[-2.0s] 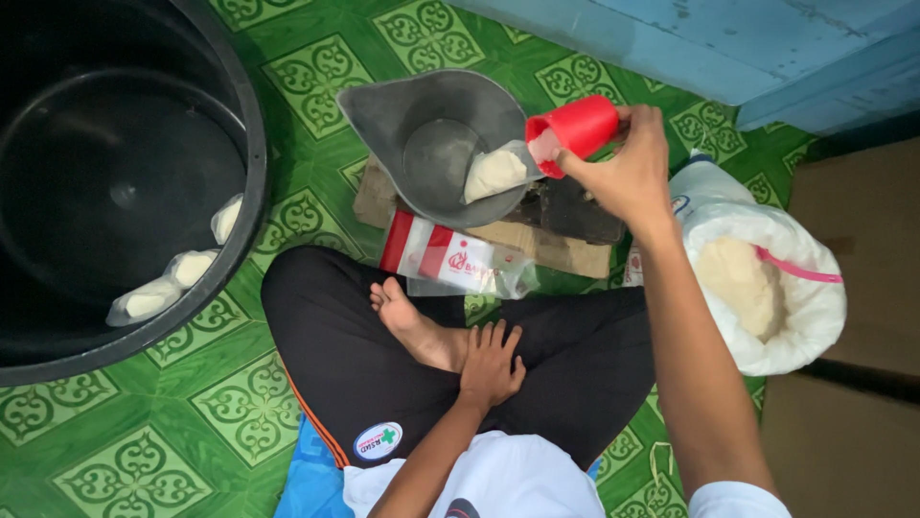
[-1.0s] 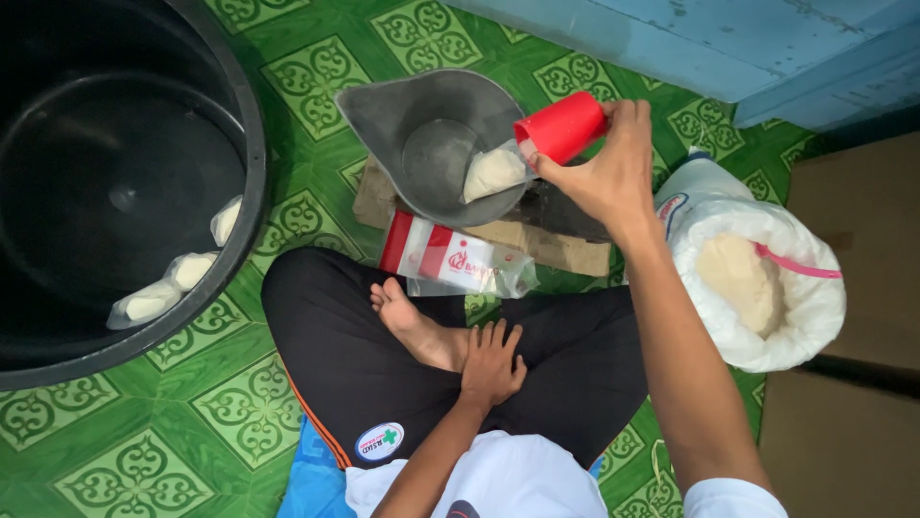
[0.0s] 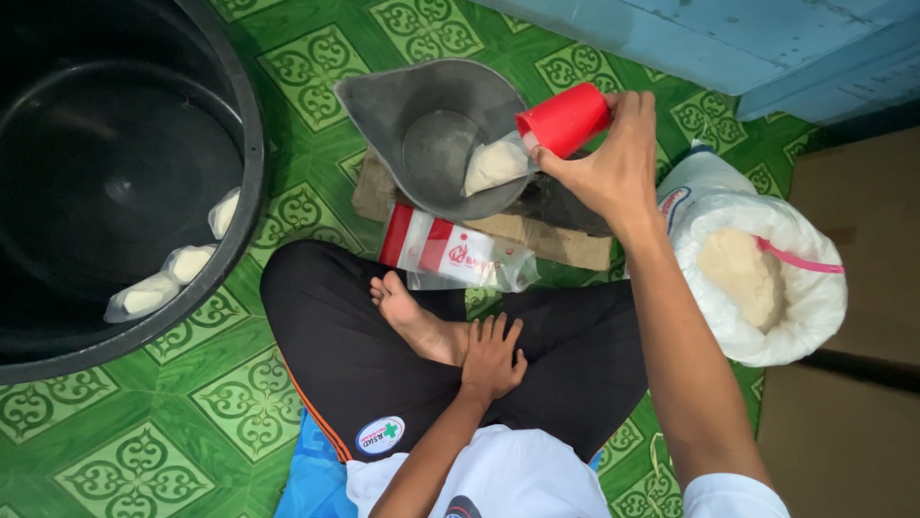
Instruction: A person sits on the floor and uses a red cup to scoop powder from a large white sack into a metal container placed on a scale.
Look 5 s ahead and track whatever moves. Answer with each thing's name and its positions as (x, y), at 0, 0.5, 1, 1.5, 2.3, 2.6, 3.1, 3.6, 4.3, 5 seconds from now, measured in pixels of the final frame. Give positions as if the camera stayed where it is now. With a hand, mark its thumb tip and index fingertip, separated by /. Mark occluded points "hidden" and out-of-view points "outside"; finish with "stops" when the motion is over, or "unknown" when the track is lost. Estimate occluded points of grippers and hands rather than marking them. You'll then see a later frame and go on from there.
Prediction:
red plastic cup: (563, 121) (566, 118) (578, 126) (712, 214) (748, 263) (752, 263) (760, 260) (775, 271) (797, 232) (602, 125)
right hand: (534, 148)/(603, 111) (541, 150)/(604, 108) (577, 136)/(615, 122) (732, 213)/(734, 213) (742, 263)/(754, 269) (748, 261)/(747, 270) (740, 256)/(762, 267) (800, 280)/(779, 285) (821, 235)/(817, 232) (597, 150)/(640, 101)

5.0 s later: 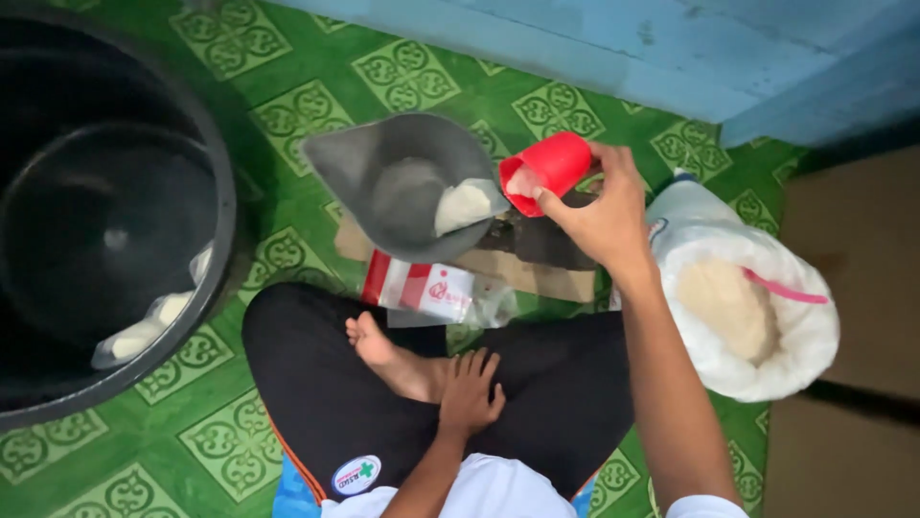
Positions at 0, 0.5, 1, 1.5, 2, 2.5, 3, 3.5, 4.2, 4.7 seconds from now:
red plastic cup: (546, 171) (517, 169) (512, 170) (508, 170) (505, 169) (504, 171) (503, 169) (502, 171) (511, 169) (501, 168)
right hand: (541, 195)/(582, 147) (502, 199)/(551, 150) (495, 202)/(544, 155) (492, 203)/(541, 156) (479, 195)/(539, 156) (487, 204)/(536, 156) (485, 204)/(538, 156) (484, 210)/(535, 159) (496, 204)/(546, 158) (487, 204)/(535, 159)

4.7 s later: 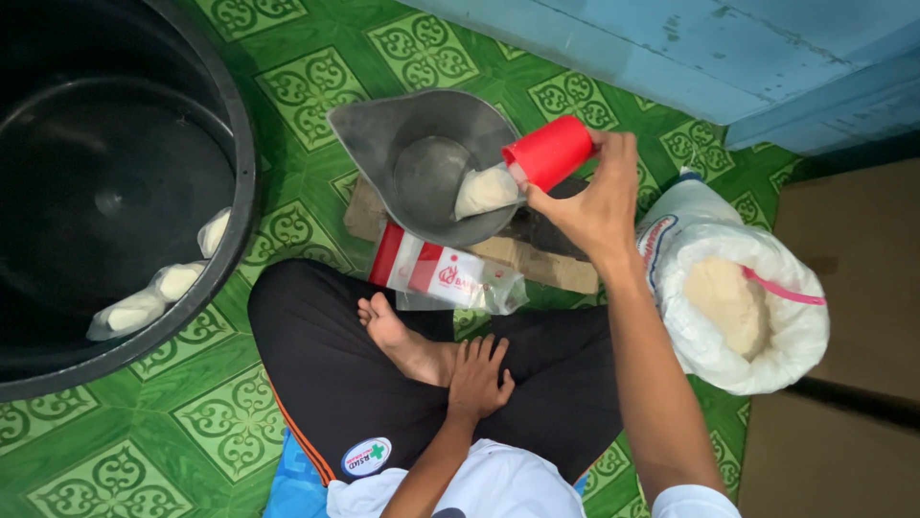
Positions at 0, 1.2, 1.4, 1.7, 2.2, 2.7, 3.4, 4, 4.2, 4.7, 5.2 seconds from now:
red plastic cup: (549, 152) (549, 156) (553, 157) (567, 157) (556, 157) (552, 156) (549, 157) (549, 157) (550, 160) (582, 156) (562, 157)
right hand: (530, 189)/(586, 146) (527, 190)/(585, 144) (533, 192)/(592, 148) (561, 180)/(609, 151) (538, 191)/(596, 147) (530, 191)/(591, 145) (527, 194)/(587, 149) (529, 194)/(585, 151) (528, 194)/(588, 150) (574, 173)/(624, 149) (547, 193)/(602, 146)

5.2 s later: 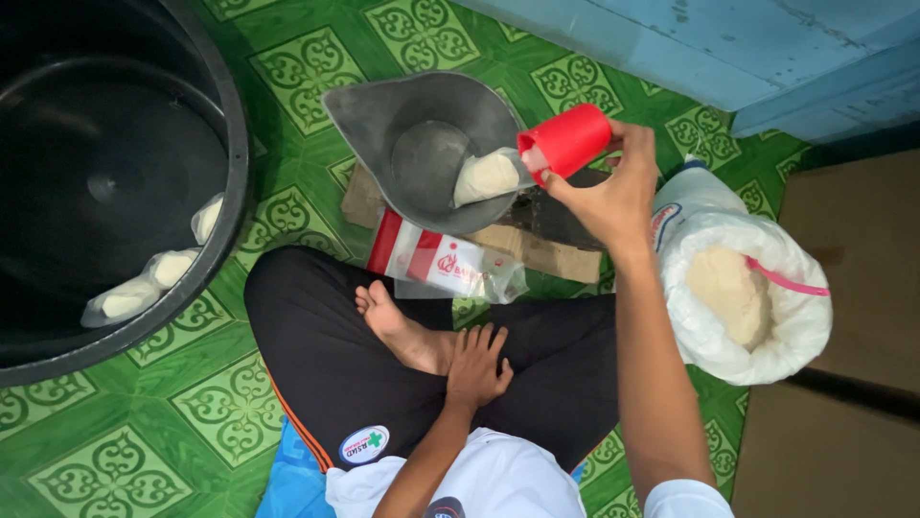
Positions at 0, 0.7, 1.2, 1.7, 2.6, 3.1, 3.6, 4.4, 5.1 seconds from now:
red plastic cup: (563, 142) (553, 142) (552, 142) (553, 143) (579, 147) (581, 150) (555, 144) (552, 145) (571, 146)
right hand: (547, 180)/(605, 131) (534, 181)/(595, 130) (533, 184)/(594, 131) (532, 185)/(592, 131) (576, 164)/(619, 138) (573, 173)/(621, 145) (535, 182)/(596, 135) (532, 182)/(591, 134) (560, 168)/(610, 138)

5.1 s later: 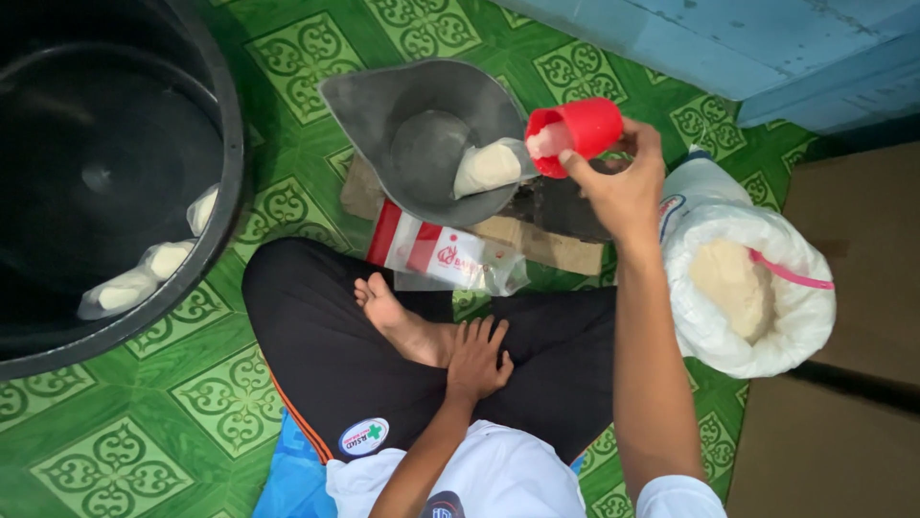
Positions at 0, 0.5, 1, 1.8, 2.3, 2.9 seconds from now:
red plastic cup: (574, 135) (594, 141) (591, 142) (561, 136) stops
right hand: (563, 158)/(614, 127) (597, 155)/(634, 136) (592, 156)/(628, 135) (540, 173)/(602, 126) (536, 172)/(597, 125) (542, 166)/(601, 126)

